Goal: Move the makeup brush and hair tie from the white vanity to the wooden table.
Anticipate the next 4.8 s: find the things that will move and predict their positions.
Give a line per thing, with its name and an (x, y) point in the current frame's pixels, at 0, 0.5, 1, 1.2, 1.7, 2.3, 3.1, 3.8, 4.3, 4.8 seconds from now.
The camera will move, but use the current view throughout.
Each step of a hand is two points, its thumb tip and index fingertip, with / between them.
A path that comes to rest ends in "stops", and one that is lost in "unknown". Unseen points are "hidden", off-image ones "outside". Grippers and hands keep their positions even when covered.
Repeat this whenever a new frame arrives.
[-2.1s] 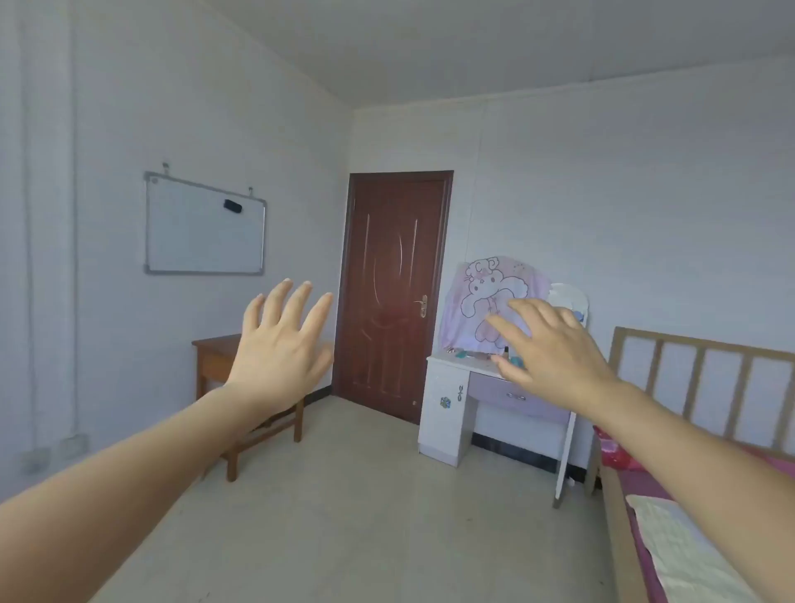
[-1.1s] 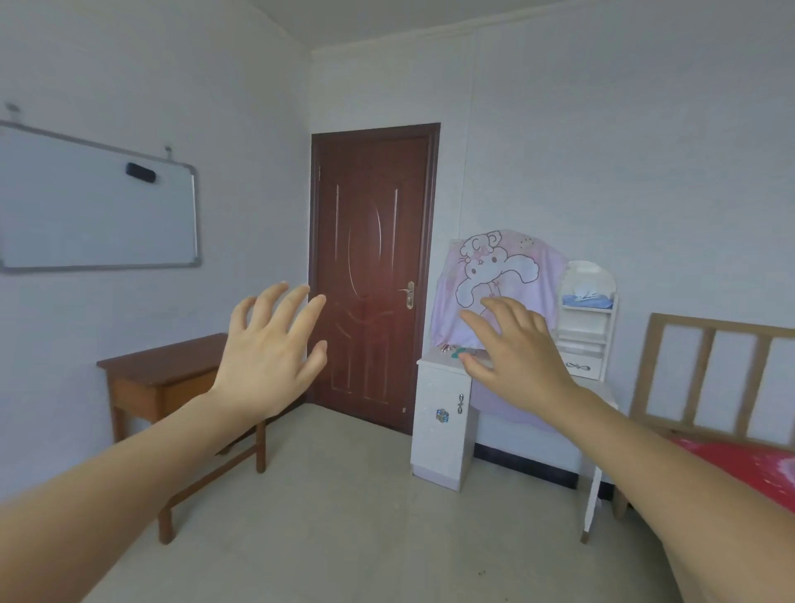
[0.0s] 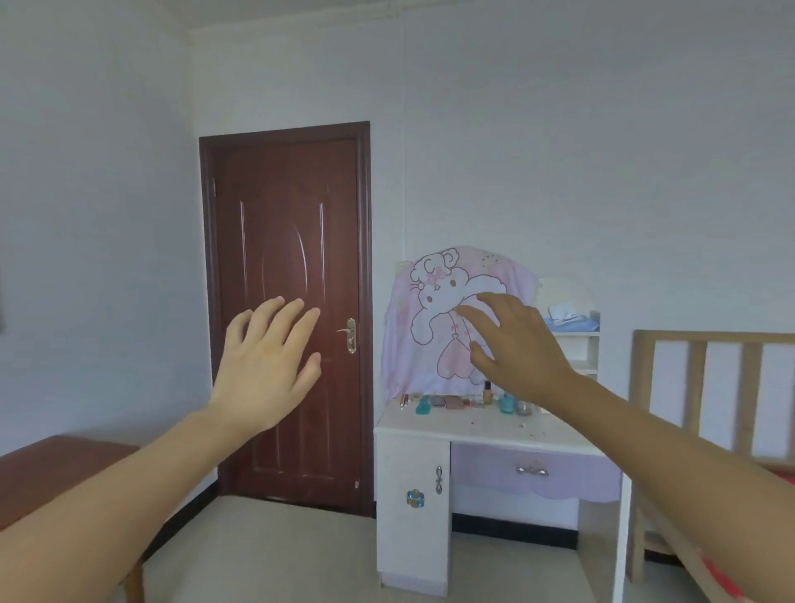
left hand: (313, 351)/(302, 324) (301, 335)/(294, 322) (318, 345)/(315, 337) (341, 344)/(340, 335) (375, 356)/(373, 351) (374, 361)/(374, 359) (402, 402)/(398, 400) (403, 400)/(394, 399) (409, 412)/(403, 405) (402, 404)/(398, 402)
right hand: (474, 340)/(465, 311) (392, 333)/(392, 320) (385, 347)/(383, 331) (403, 343)/(402, 330) (422, 361)/(423, 354) (409, 364)/(410, 359) (420, 400)/(419, 399) (407, 396)/(410, 394) (413, 405)/(411, 396) (421, 413)/(418, 404)

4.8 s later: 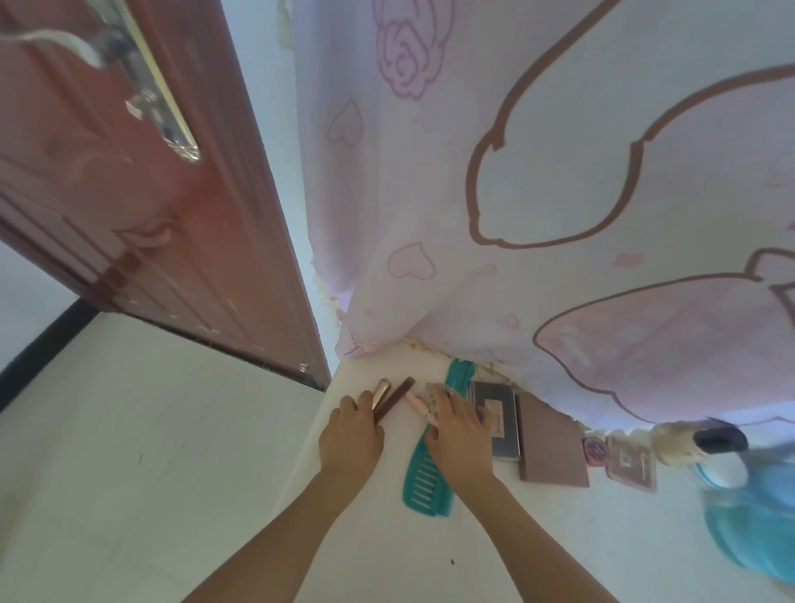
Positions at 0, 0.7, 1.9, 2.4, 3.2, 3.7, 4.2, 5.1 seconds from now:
gold and brown makeup sticks: (386, 400) (335, 391) hidden hidden hidden hidden hidden hidden
pink tube and beige hair tie: (424, 404) (400, 420) outside hidden hidden hidden hidden hidden
left hand: (372, 414)/(366, 388) (332, 420)/(336, 387) unknown
right hand: (431, 465)/(428, 413) (412, 423)/(407, 378) outside unknown

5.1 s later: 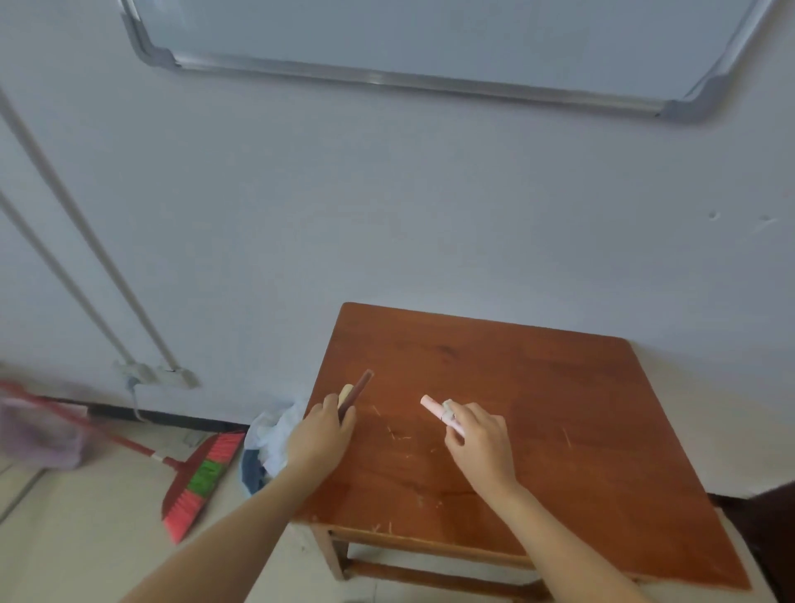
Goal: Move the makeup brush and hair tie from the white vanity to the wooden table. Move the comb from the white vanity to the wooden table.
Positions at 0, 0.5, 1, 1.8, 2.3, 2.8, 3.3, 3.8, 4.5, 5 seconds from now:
gold and brown makeup sticks: (353, 394) (361, 316) (360, 306) (355, 313) (355, 313) (355, 313) (355, 313) (355, 313) hidden hidden
pink tube and beige hair tie: (443, 413) (423, 356) (412, 334) (374, 312) (375, 309) (381, 312) (381, 312) (381, 312) hidden hidden
left hand: (351, 402)/(341, 407) (362, 326)/(349, 330) (360, 326)/(341, 315) (353, 327)/(350, 324) (354, 328)/(352, 327) (351, 320)/(345, 309) (371, 320)/(371, 306) (531, 373)/(520, 380) unknown
right hand: (452, 444)/(446, 415) (420, 384)/(422, 356) (415, 355)/(411, 335) (374, 317)/(373, 317) (377, 321)/(374, 317) (388, 326)/(390, 318) (419, 335)/(425, 327) (574, 448)/(592, 440) unknown

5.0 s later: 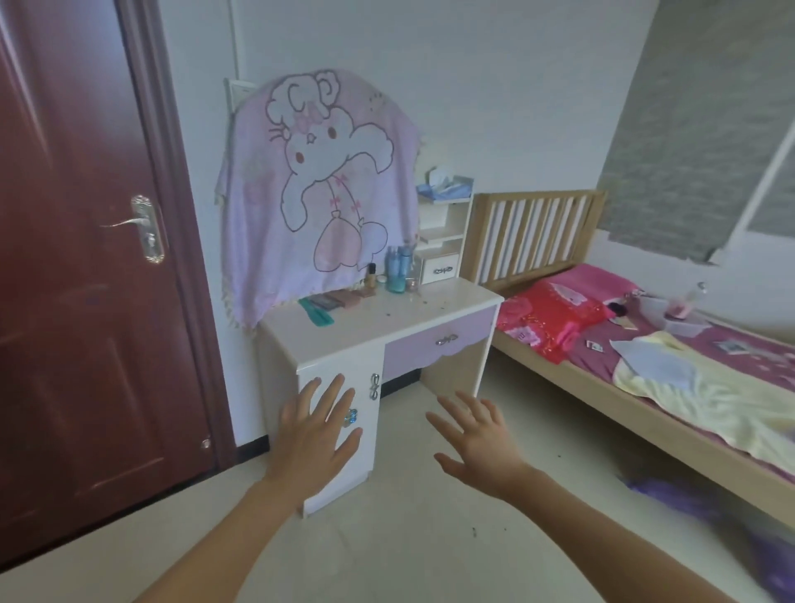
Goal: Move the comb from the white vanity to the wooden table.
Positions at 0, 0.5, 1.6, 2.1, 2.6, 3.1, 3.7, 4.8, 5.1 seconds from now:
teal wide-tooth comb: (313, 312) (313, 312) (313, 312) (313, 312) (313, 312) (313, 312) (313, 308) (269, 314) (262, 330)
teal tail comb: hidden hidden (322, 317) (322, 317) (322, 317) (318, 314) (322, 313) (280, 319) (269, 322)
left hand: (358, 412)/(344, 403) (360, 350)/(350, 352) (331, 326)/(316, 335) (317, 331)/(305, 338) (318, 337)/(310, 345) (312, 331)/(304, 342) (327, 313)/(307, 309) (294, 322)/(270, 322) (294, 337)/(272, 341)
right hand: (439, 476)/(431, 423) (429, 408)/(430, 373) (383, 334)/(378, 323) (349, 323)/(346, 324) (328, 313)/(323, 311) (326, 318)/(315, 305) (333, 312)/(322, 304) (310, 314)/(298, 307) (308, 317)/(293, 307)

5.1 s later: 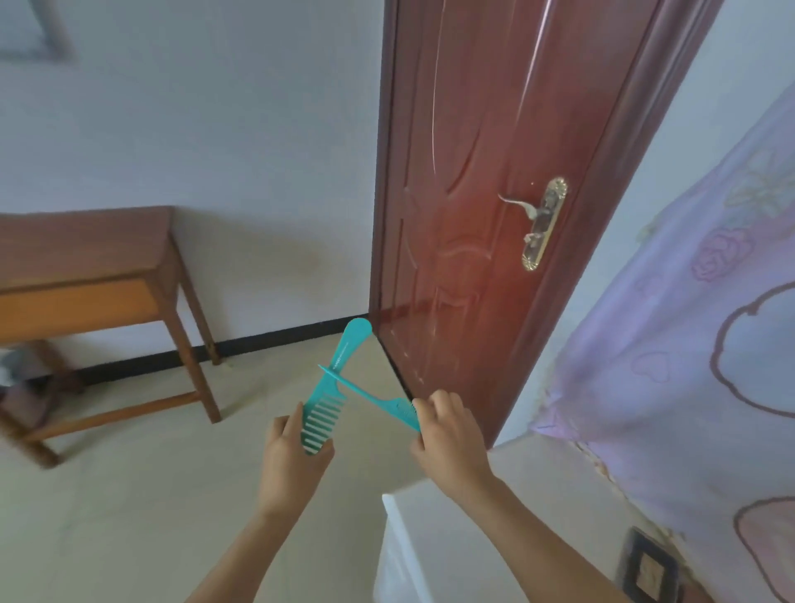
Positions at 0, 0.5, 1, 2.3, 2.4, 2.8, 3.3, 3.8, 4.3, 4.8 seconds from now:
teal wide-tooth comb: (333, 385) outside outside outside outside outside outside outside outside outside
teal tail comb: (380, 402) (28, 342) outside outside outside outside (13, 233) (26, 231) (11, 229) outside
left hand: (326, 440)/(304, 401) outside outside outside outside outside outside outside outside outside
right hand: (419, 477)/(418, 433) (55, 370)/(63, 329) outside outside outside outside (3, 238)/(18, 232) (11, 232)/(27, 226) outside/(13, 230) outside

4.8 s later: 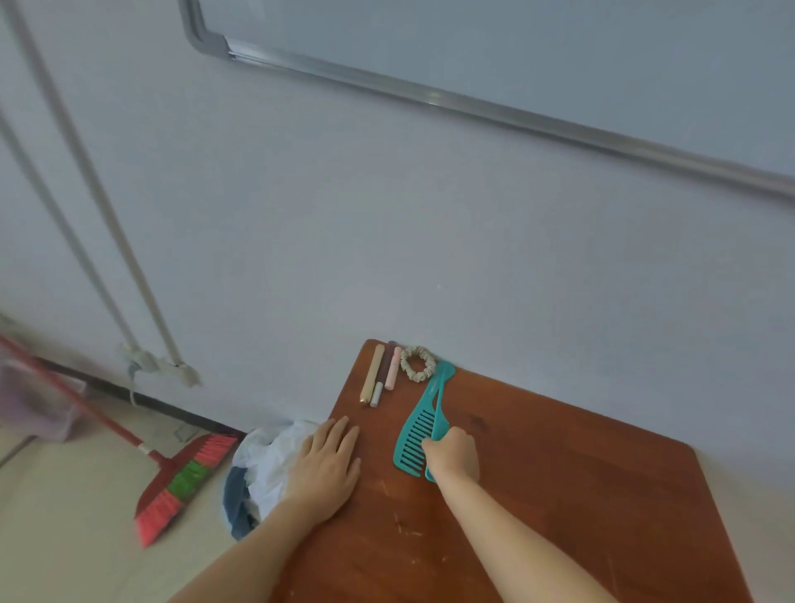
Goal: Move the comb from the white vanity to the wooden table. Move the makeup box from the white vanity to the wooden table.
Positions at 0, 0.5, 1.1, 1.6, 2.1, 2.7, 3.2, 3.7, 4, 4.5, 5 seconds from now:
left hand: (359, 471)/(353, 469) (360, 453)/(357, 417) (440, 468)/(432, 445) outside unknown
right hand: (428, 434)/(439, 435) (426, 426)/(443, 425) (518, 520)/(527, 476) outside unknown

